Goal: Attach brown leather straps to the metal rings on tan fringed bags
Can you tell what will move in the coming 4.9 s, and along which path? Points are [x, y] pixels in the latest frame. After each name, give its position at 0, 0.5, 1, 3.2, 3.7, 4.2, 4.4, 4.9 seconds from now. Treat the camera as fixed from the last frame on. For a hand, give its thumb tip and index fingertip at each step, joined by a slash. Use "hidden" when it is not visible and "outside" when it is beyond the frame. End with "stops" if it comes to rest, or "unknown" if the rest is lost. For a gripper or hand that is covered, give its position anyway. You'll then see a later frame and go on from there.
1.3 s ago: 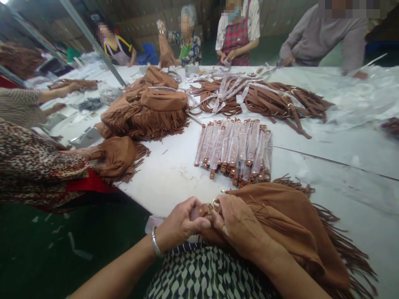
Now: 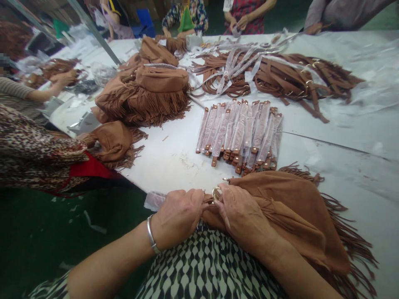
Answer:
tan fringed bag: [292, 218] [288, 217] [289, 217] hidden hidden [284, 205] [282, 207] [278, 208]
plastic-wrapped brown leather strap: [155, 202] [158, 205] [158, 205] hidden hidden [203, 219] [203, 209] [204, 208]
right hand: [218, 200]/[218, 190] [216, 205]/[218, 190] [219, 208]/[215, 207] unknown

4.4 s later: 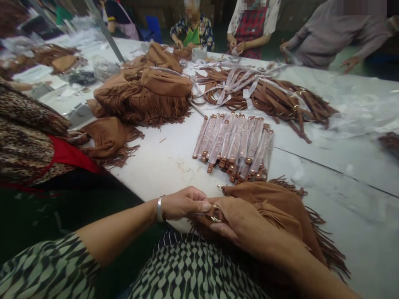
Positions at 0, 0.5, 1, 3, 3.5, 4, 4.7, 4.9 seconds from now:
tan fringed bag: [274, 216] [271, 217] [245, 227] outside stops
plastic-wrapped brown leather strap: [196, 215] [197, 215] [213, 165] outside hidden hidden hidden hidden
tan fringed bag: hidden hidden hidden [279, 243] [261, 230] [255, 211] stops
plastic-wrapped brown leather strap: hidden hidden hidden hidden hidden [217, 143] [212, 170] [207, 183]
left hand: [212, 208]/[204, 215] [210, 207]/[206, 210] [166, 189]/[172, 187] [236, 200]/[235, 203] [255, 196]/[248, 195] [216, 156]/[214, 164] [193, 174]/[196, 175] [193, 152]/[202, 158]
right hand: [215, 224]/[212, 217] [216, 227]/[214, 224] [243, 186]/[237, 176] [313, 266]/[309, 269] unknown

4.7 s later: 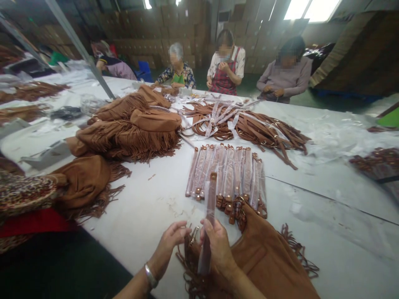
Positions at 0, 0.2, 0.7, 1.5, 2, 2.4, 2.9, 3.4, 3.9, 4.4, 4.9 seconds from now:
tan fringed bag: [265, 262] [265, 262] [265, 262] [265, 262] [265, 273] [264, 273] [271, 296] outside [265, 297] [266, 288] [265, 288]
plastic-wrapped brown leather strap: [208, 223] [204, 247] [186, 289] [187, 297] [150, 297] [164, 286] [197, 273] [197, 290] [198, 287] outside outside
left hand: [187, 229]/[190, 226] [185, 209]/[196, 212] [189, 238]/[192, 244] [192, 298]/[190, 293] [179, 240]/[175, 248] [197, 248]/[200, 247] [215, 271]/[210, 271] [220, 292]/[214, 288] [218, 274]/[214, 280] [223, 266]/[213, 271] [220, 276]/[212, 280]
right hand: [205, 218]/[203, 223] [201, 247]/[196, 252] [181, 298]/[181, 277] [200, 268]/[196, 272] [192, 257]/[193, 250] [199, 270]/[201, 259] [216, 287]/[216, 275] outside/[222, 283] outside/[225, 273] [222, 295]/[223, 270] [224, 295]/[225, 274]

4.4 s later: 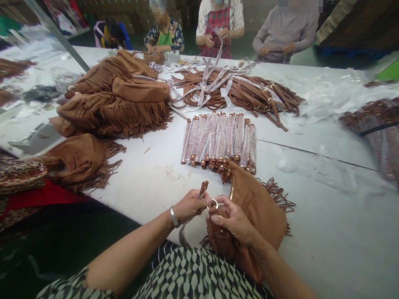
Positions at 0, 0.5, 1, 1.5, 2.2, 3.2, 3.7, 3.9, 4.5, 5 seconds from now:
tan fringed bag: [251, 218] [251, 218] [253, 219] [253, 220] [253, 219] [252, 220] [256, 226] [257, 228] [261, 234] [260, 228]
plastic-wrapped brown leather strap: [183, 233] [183, 234] [181, 231] [177, 236] [185, 231] [172, 235] [170, 242] [169, 245] [166, 254] [164, 244]
left hand: [213, 200]/[206, 206] [211, 207]/[205, 212] [209, 203]/[207, 213] [214, 205]/[208, 212] [213, 213]/[203, 214] [210, 209]/[203, 212] unknown
right hand: [212, 218]/[214, 205] [214, 219]/[216, 208] [218, 214]/[218, 209] [215, 219]/[213, 214] [219, 208]/[217, 211] [217, 216]/[216, 225] unknown

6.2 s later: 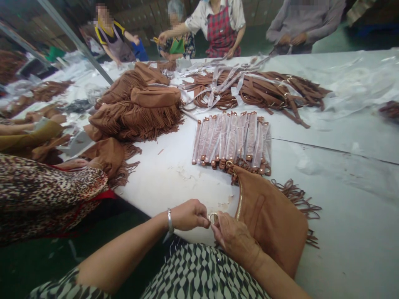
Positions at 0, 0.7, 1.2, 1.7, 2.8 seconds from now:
tan fringed bag: [271, 224] [270, 222] [268, 217] [265, 212] [262, 222]
plastic-wrapped brown leather strap: [169, 235] [175, 238] [188, 220] [199, 206] [183, 227]
right hand: [215, 224]/[216, 218] [214, 230]/[216, 228] unknown

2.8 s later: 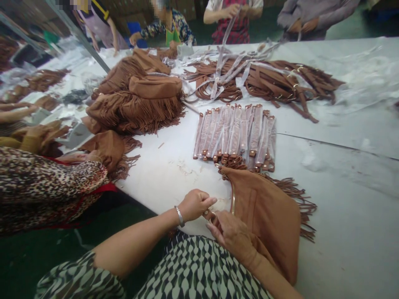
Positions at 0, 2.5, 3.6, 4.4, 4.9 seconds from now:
tan fringed bag: [265, 220] hidden [255, 224] [258, 232] [255, 238]
plastic-wrapped brown leather strap: [184, 223] hidden [177, 170] [171, 176] [167, 178]

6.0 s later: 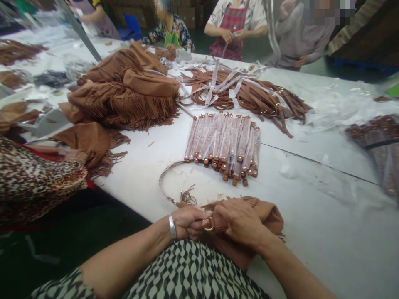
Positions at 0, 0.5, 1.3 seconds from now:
left hand: [214, 210]/[203, 223] [208, 204]/[210, 210] [216, 202]/[214, 211]
right hand: [225, 223]/[220, 216] [224, 213]/[225, 211] [224, 212]/[227, 214]

